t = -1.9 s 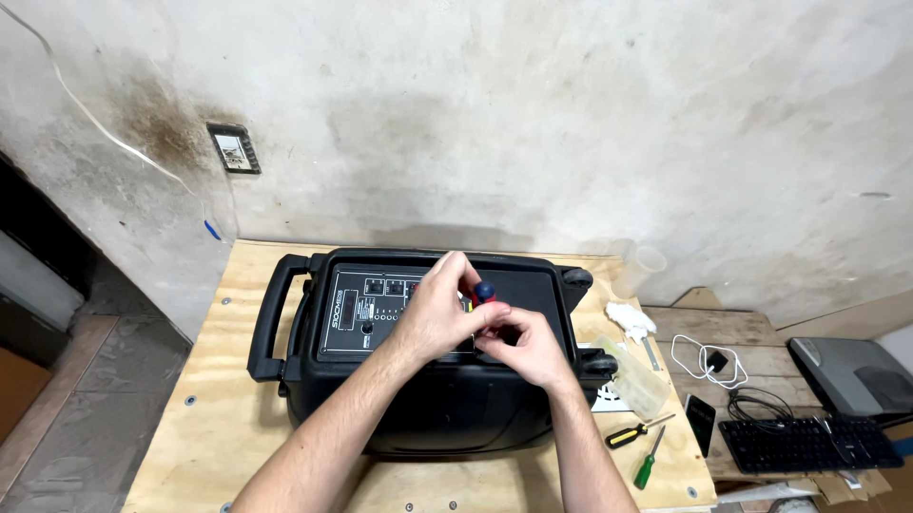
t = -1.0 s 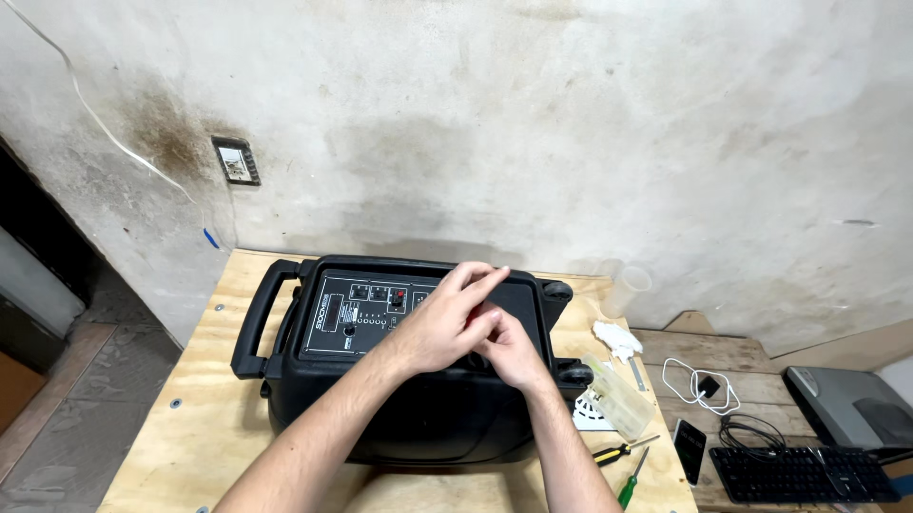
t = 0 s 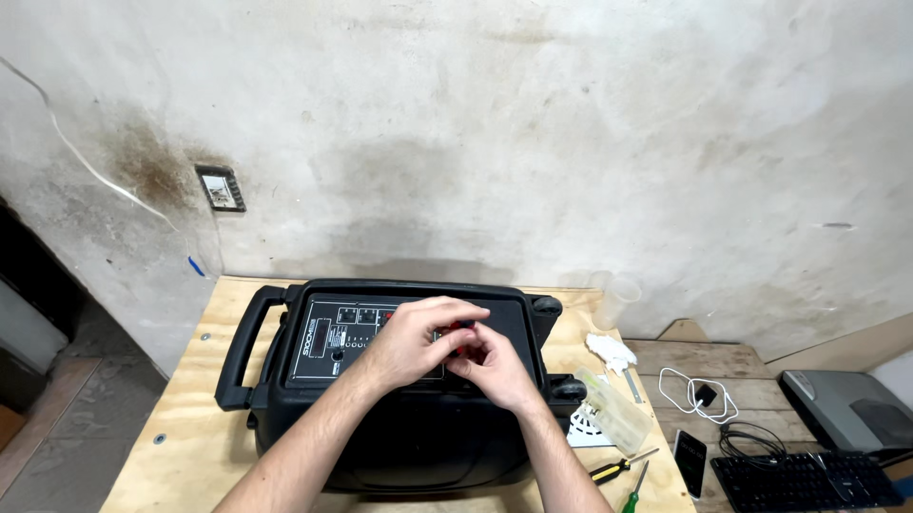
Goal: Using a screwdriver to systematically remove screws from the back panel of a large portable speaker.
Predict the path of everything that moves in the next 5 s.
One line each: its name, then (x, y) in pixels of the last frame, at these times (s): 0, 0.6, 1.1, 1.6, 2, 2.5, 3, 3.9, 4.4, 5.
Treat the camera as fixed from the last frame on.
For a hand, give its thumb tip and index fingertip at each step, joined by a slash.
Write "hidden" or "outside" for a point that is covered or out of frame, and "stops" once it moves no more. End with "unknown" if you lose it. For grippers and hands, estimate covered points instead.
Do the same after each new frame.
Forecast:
red screwdriver with blue cap: (462, 333) (458, 329) (471, 330) (462, 324) (461, 330) (458, 325) (457, 324) (445, 335) (430, 338) (379, 325)
left hand: (469, 332)/(488, 313) (477, 330)/(479, 310) (484, 335)/(488, 309) (478, 326)/(475, 301) (468, 317)/(474, 295) (466, 320)/(477, 303) (470, 322)/(473, 300) (446, 338)/(455, 307) (435, 333)/(430, 304) (383, 313)/(368, 289)
right hand: (443, 357)/(448, 341) (443, 355)/(453, 340) (447, 352)/(452, 329) (460, 346)/(456, 331) (458, 344)/(453, 347) (452, 352)/(450, 352) (452, 362)/(451, 363) (450, 381)/(449, 372) (449, 379)/(454, 375) (452, 373)/(459, 369)

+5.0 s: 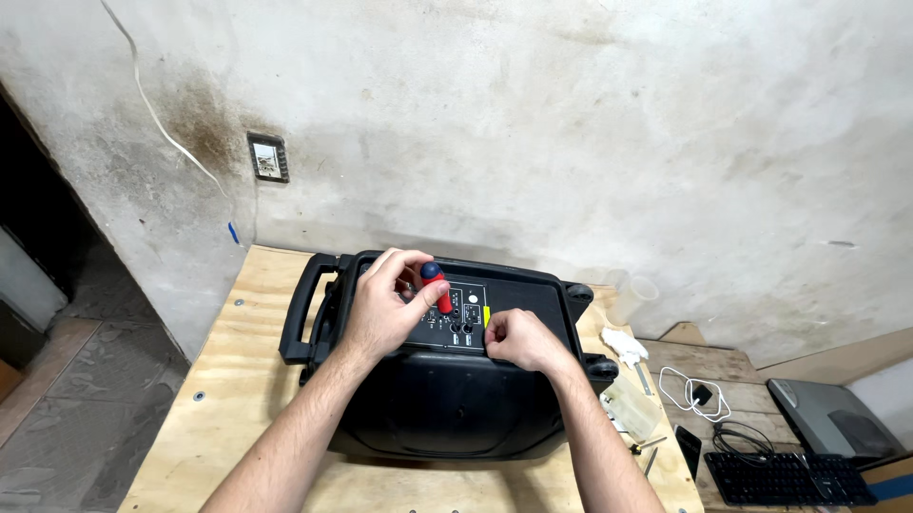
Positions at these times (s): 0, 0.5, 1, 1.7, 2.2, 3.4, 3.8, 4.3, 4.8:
red screwdriver with blue cap: (439, 294) (435, 289) (417, 287) (416, 288) (423, 293) (450, 300) (449, 300) (451, 309) (456, 309)
left hand: (444, 283)/(430, 259) (442, 278)/(428, 254) (424, 275)/(409, 253) (421, 275)/(409, 253) (430, 279)/(417, 258) (462, 294)/(455, 269) (460, 289)/(462, 261) (455, 289)/(469, 275) (485, 303)/(464, 284)
right hand: (486, 349)/(492, 346) (486, 349)/(487, 345) (491, 347)/(481, 348) (488, 345)/(481, 344) (450, 328)/(440, 320) (442, 341)/(438, 338) (441, 339)/(438, 335) (442, 340)/(438, 335) (445, 339)/(444, 327)

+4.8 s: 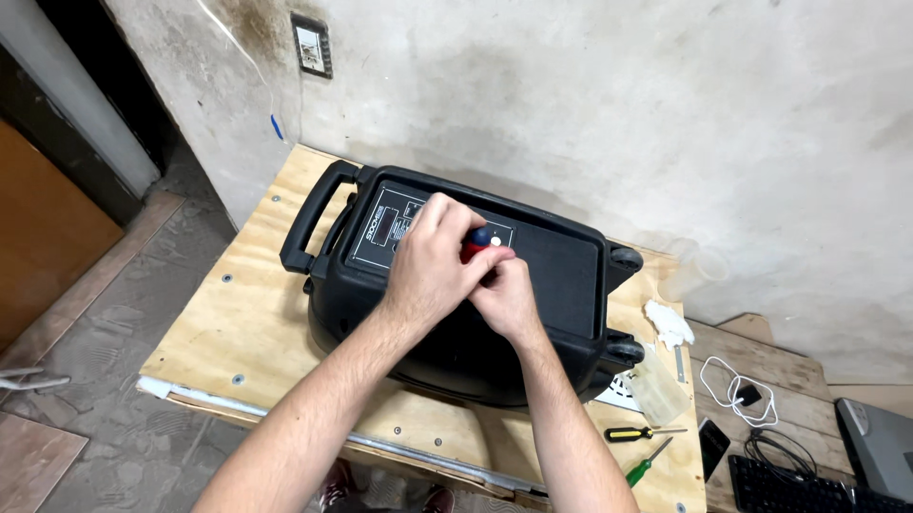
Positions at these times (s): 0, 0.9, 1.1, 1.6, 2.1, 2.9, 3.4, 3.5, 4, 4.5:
red screwdriver with blue cap: (474, 252) (481, 252) (472, 254) (477, 244) (472, 239) (482, 230) (484, 232) (480, 230) stops
left hand: (502, 252)/(480, 226) (494, 246)/(502, 223) (492, 257)/(487, 231) (485, 240)/(497, 229) (474, 235)/(502, 219) (478, 227)/(504, 210) (492, 231)/(495, 216) (497, 232)/(489, 213) (470, 228)/(505, 228) (504, 229)/(490, 208)
right hand: (462, 282)/(462, 269) (469, 270)/(469, 266) (463, 268)/(475, 247) (474, 256)/(459, 259) (465, 260)/(466, 229) (462, 261)/(465, 238) (459, 262)/(472, 234) (462, 256)/(472, 234) (465, 253)/(464, 225) (460, 262)/(470, 244)

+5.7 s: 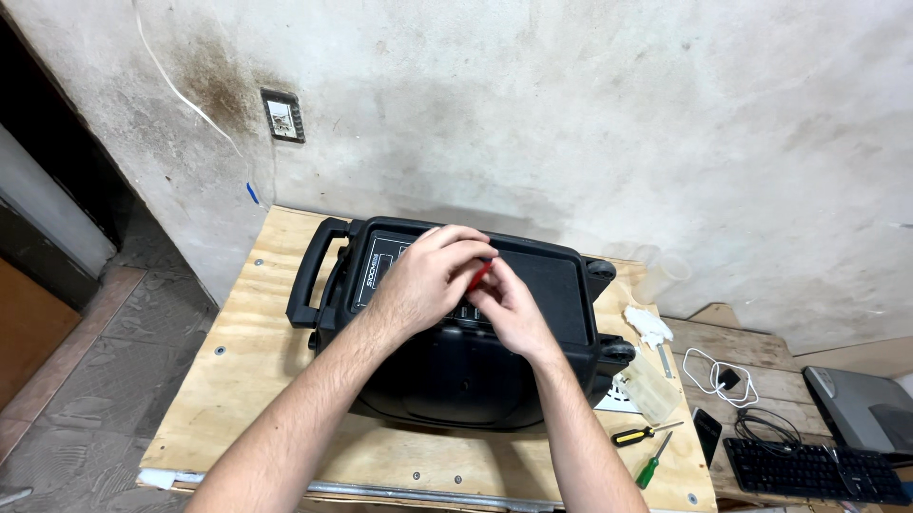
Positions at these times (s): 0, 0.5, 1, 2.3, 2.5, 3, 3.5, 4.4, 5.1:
red screwdriver with blue cap: (479, 276) (472, 273) (468, 274) (414, 264) (416, 264) (414, 271) (426, 257) hidden hidden
left hand: (477, 262)/(494, 253) (492, 279)/(487, 265) (485, 284)/(487, 251) (429, 266)/(428, 239) (429, 267)/(428, 239) (454, 251)/(463, 247) (448, 229)/(436, 249) (418, 225)/(418, 263) (413, 217)/(413, 261)
right hand: (468, 293)/(462, 262) (462, 294)/(472, 253) (459, 316)/(470, 317) (417, 297)/(414, 292) (416, 296)/(414, 294) (406, 293)/(405, 288) (417, 303)/(419, 303) (413, 312)/(410, 314) (411, 314)/(403, 304)

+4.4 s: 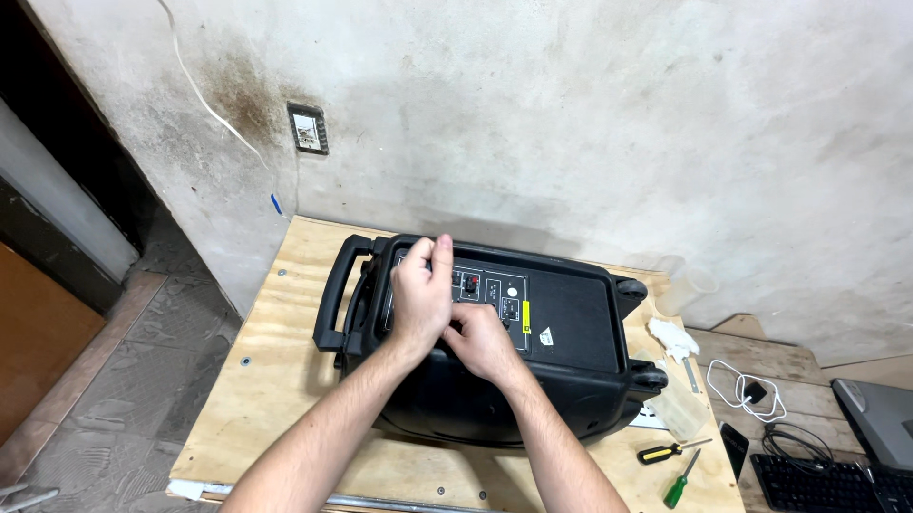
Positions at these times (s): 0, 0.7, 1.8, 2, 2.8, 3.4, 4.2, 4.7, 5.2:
left hand: (446, 241)/(445, 279) (441, 233)/(441, 277) (461, 275)/(462, 244) (442, 266)/(465, 246) (451, 269)/(464, 247) (473, 278)/(450, 249) (450, 275)/(471, 256) (461, 277)/(470, 252) (463, 274)/(437, 254)
right hand: (437, 325)/(435, 328) (435, 328)/(428, 317) (436, 316)/(429, 314) (433, 315)/(428, 315) (437, 297)/(429, 299) (437, 298)/(442, 293) (441, 292)/(439, 263) (446, 301)/(448, 276) (434, 292)/(439, 268)

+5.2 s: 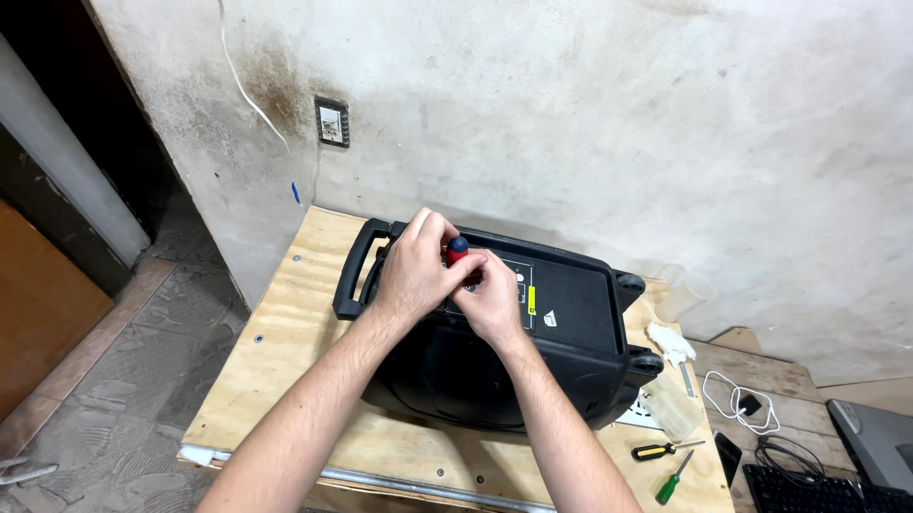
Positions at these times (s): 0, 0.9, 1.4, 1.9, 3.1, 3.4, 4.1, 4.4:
red screwdriver with blue cap: (455, 259) (462, 260) (456, 260) (465, 255) (455, 259) (448, 255) (408, 250) (408, 250)
left hand: (477, 258)/(454, 238) (472, 254)/(483, 233) (480, 262)/(468, 236) (473, 252)/(480, 231) (477, 257)/(464, 237) (466, 248)/(447, 231) (430, 246)/(413, 227) (427, 245)/(413, 227)
right hand: (447, 277)/(452, 254) (457, 283)/(462, 251) (446, 281)/(453, 249) (456, 279)/(459, 258) (446, 300)/(453, 275) (446, 306)/(447, 303) (405, 285)/(404, 275) (406, 283)/(404, 276)

